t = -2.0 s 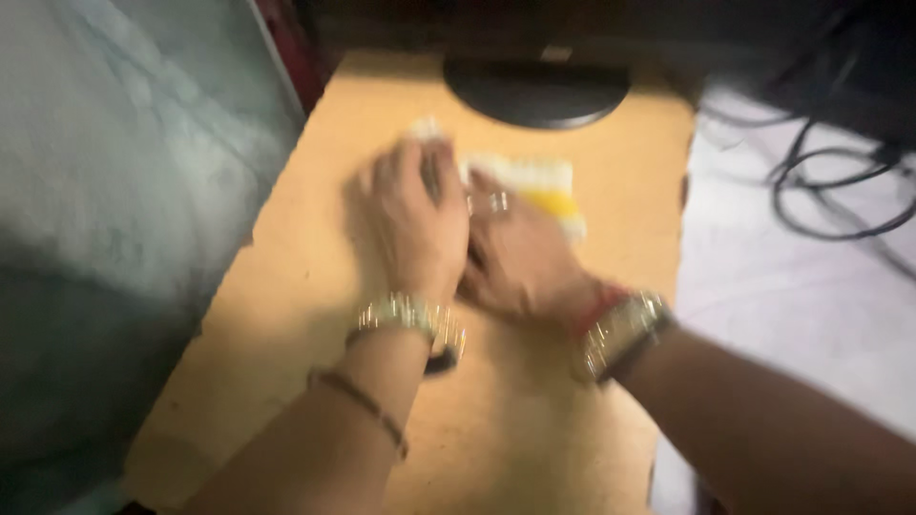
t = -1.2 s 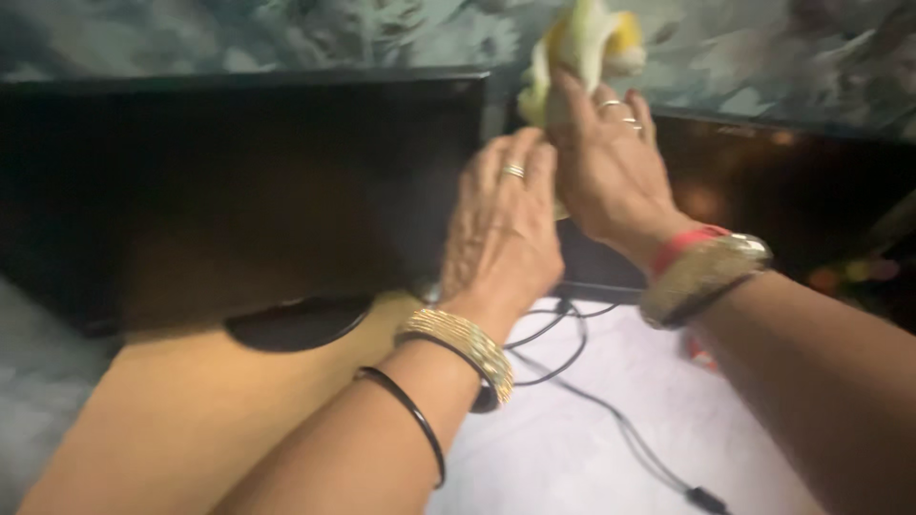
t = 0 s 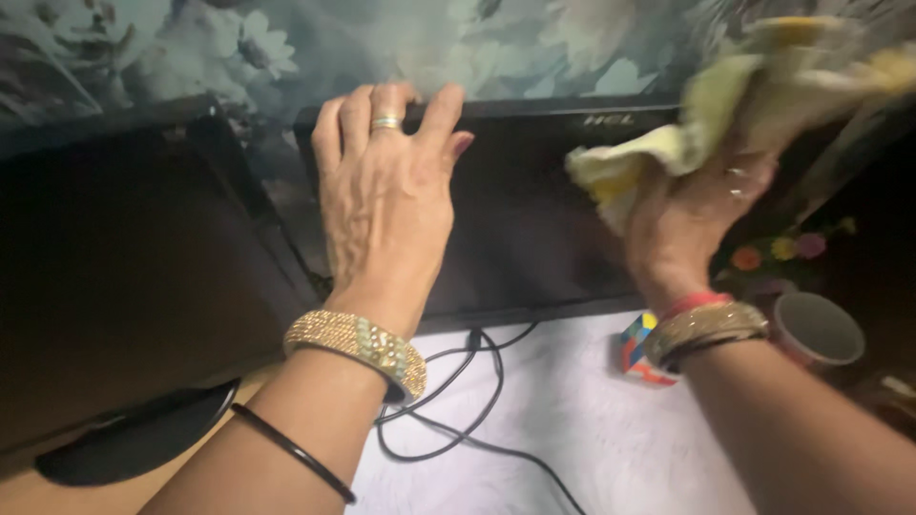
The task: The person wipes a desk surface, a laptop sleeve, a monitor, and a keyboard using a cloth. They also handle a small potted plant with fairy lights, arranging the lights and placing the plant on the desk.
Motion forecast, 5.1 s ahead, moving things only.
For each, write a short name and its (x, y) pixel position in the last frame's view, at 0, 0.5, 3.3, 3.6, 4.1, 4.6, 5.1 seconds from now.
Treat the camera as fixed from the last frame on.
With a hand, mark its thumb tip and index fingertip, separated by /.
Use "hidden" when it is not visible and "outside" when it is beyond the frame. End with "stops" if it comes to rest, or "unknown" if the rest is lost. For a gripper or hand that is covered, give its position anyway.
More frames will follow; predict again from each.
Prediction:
yellow and white cloth: (708, 122) (494, 261) (485, 252) (544, 307) (478, 415) (493, 430) (183, 476)
black looped cable: (451, 408) (451, 408) (451, 408) (451, 408) (453, 351) (493, 370) (482, 354)
left hand: (465, 134)/(451, 98) (463, 139)/(440, 56) unknown
right hand: (645, 150)/(757, 95) (444, 314)/(427, 280) (429, 297)/(453, 272) (517, 336)/(525, 310) (470, 474)/(481, 433) (458, 492)/(475, 450) outside/(321, 472)

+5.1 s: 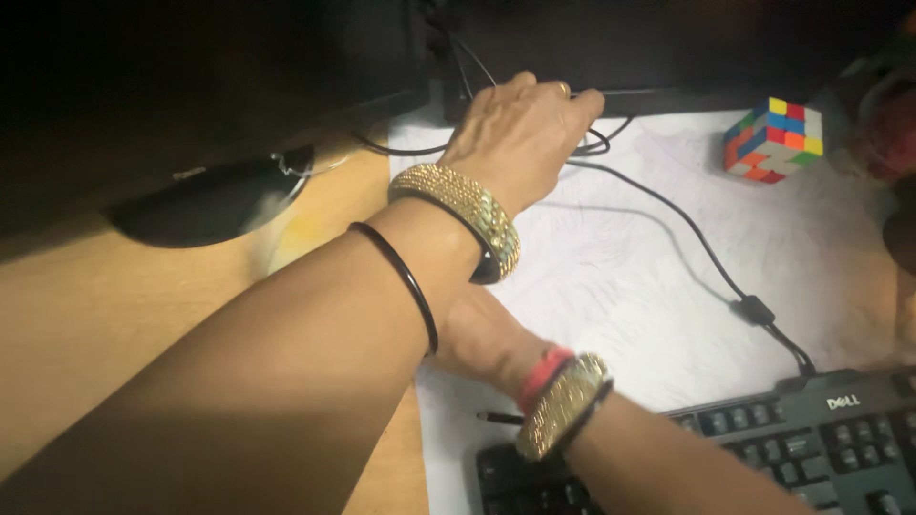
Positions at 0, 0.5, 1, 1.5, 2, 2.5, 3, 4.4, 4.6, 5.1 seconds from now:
yellow and white cloth: (293, 232) (220, 264) (258, 250) (254, 317) (476, 341) (740, 395) (891, 394) outside (816, 394) outside
black Dell keyboard: (723, 465) (723, 465) (723, 465) (723, 465) (723, 465) (750, 458) (789, 489) (797, 474) (800, 465) (797, 453)
black looped cable: (590, 147) (571, 175) (557, 160) stops
left hand: (543, 131)/(579, 114) (468, 169)/(496, 148) (186, 305)/(179, 289) (12, 355)/(28, 344) (399, 349)/(404, 315) (666, 431)/(621, 365) (709, 441)/(664, 372) outside/(709, 386) outside/(705, 395) outside/(734, 347)
right hand: (426, 294)/(426, 247) (331, 330)/(312, 291) (247, 323)/(255, 289) (225, 383)/(232, 337) (451, 358)/(475, 321) (801, 459)/(742, 397) (896, 488)/(843, 412) outside/(900, 421) (829, 473)/(789, 413) outside

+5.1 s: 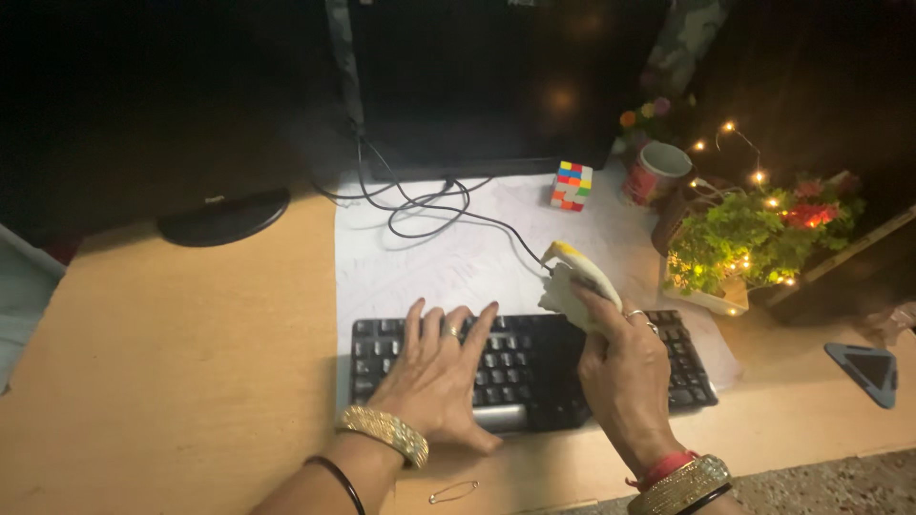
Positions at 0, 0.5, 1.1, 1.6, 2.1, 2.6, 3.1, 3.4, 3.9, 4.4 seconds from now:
yellow and white cloth: (577, 283) (561, 242) (511, 186) (390, 184) (387, 172) (332, 214) (319, 237) (392, 198) (326, 217) (329, 223)
black Dell keyboard: (532, 372) (470, 248) (427, 227) (423, 184) (405, 179) (415, 197) (411, 197) (403, 196) (394, 195) (389, 195)
left hand: (490, 455)/(481, 304) (443, 325)/(414, 205) (420, 250)/(414, 231) (364, 197)/(372, 170) (349, 190)/(358, 145) (330, 281)/(285, 226) (336, 279)/(284, 224) (333, 279)/(283, 224) (303, 288)/(287, 224) (303, 285)/(287, 220)
right hand: (596, 324)/(579, 284) (560, 301)/(557, 237) (500, 233)/(508, 181) (387, 240)/(376, 207) (375, 221)/(368, 200) (336, 254)/(323, 210) (338, 270)/(325, 248) (378, 225)/(389, 199) (310, 265)/(301, 243) (317, 267)/(309, 251)

